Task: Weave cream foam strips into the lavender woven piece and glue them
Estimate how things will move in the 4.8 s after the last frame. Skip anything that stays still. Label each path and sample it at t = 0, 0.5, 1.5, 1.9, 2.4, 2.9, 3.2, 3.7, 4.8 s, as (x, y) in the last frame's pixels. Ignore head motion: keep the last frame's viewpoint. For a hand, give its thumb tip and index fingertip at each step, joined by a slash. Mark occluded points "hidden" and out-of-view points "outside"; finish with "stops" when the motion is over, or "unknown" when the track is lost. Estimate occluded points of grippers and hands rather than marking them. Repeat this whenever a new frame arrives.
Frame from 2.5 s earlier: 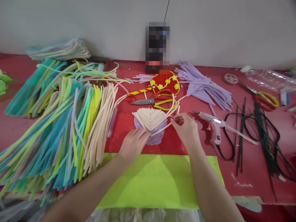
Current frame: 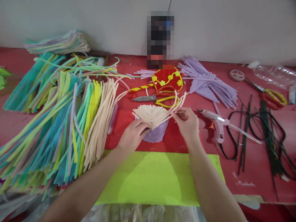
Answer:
left hand: (149, 129)/(151, 130) (149, 129)/(150, 129) (155, 142)/(158, 127) stops
right hand: (173, 113)/(176, 112) (172, 113)/(175, 113) (172, 113)/(174, 112) (172, 112)/(173, 113) (171, 114)/(171, 114) (171, 115)/(172, 115) (172, 115)/(173, 115) (172, 115)/(172, 115) (166, 120)/(173, 114)

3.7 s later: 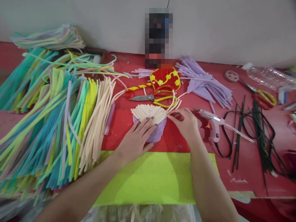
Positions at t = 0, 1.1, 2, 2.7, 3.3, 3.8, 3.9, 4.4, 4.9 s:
right hand: (169, 115)/(170, 115) (164, 120)/(171, 114) stops

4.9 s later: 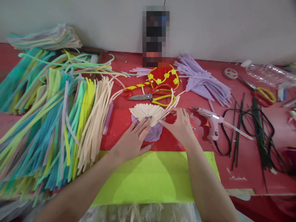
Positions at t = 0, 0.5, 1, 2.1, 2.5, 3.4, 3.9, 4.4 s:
left hand: (151, 144)/(151, 127) (152, 143)/(152, 127) (148, 145)/(150, 127) (155, 138)/(154, 123) (159, 138)/(159, 121) (161, 140)/(159, 122) (160, 139)/(161, 124) (158, 137)/(161, 122)
right hand: (161, 120)/(169, 113) (161, 120)/(169, 113) (161, 120)/(169, 113) (166, 115)/(170, 113) (167, 115)/(169, 113) (168, 114)/(168, 114) stops

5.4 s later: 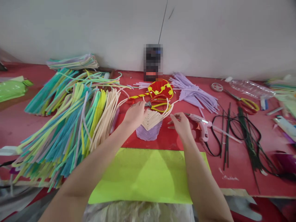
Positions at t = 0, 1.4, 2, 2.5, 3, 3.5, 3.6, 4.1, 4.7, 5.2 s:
pink hot glue gun: (203, 125) (203, 125) (203, 125) (200, 121) (199, 122) (204, 114) (200, 111) (180, 113) stops
left hand: (146, 111)/(146, 105) (140, 128)/(139, 125) (144, 158)/(151, 145) (141, 119)/(145, 114) (145, 112)/(145, 112) (139, 113)/(140, 111) (138, 113)/(139, 109) (149, 133)/(148, 120) (153, 137)/(156, 128) (154, 131)/(155, 132)
right hand: (170, 114)/(173, 117) (160, 115)/(160, 114) (155, 118)/(155, 115) (201, 115)/(200, 117) (197, 124)/(201, 129) (204, 118)/(206, 121) (200, 116)/(202, 119) (179, 116)/(184, 119) (178, 117)/(182, 120) (176, 118)/(182, 119)

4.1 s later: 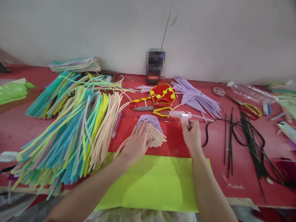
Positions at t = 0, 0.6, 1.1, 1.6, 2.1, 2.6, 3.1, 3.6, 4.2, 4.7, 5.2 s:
pink hot glue gun: (182, 117) (181, 118) (181, 119) (180, 119) (180, 119) (178, 120) (177, 120) (178, 120) (177, 120) (174, 120) (173, 121)
left hand: (151, 138)/(150, 124) (155, 142)/(158, 133) (157, 136)/(158, 137) (154, 136)/(157, 136) (159, 139)/(157, 139) (153, 137)/(152, 135) (155, 135)/(149, 131) (150, 134)/(156, 131) (153, 132)/(153, 133) (149, 134)/(150, 131) (147, 133)/(149, 130)
right hand: (182, 120)/(186, 124) (181, 122)/(185, 124) (179, 123)/(184, 123) (175, 124)/(183, 123) (173, 126)/(183, 123) (172, 128)/(182, 122) (171, 128)/(181, 123) (172, 127)/(182, 123) (172, 128)/(182, 123) (169, 128)/(178, 123) (169, 129)/(178, 124)

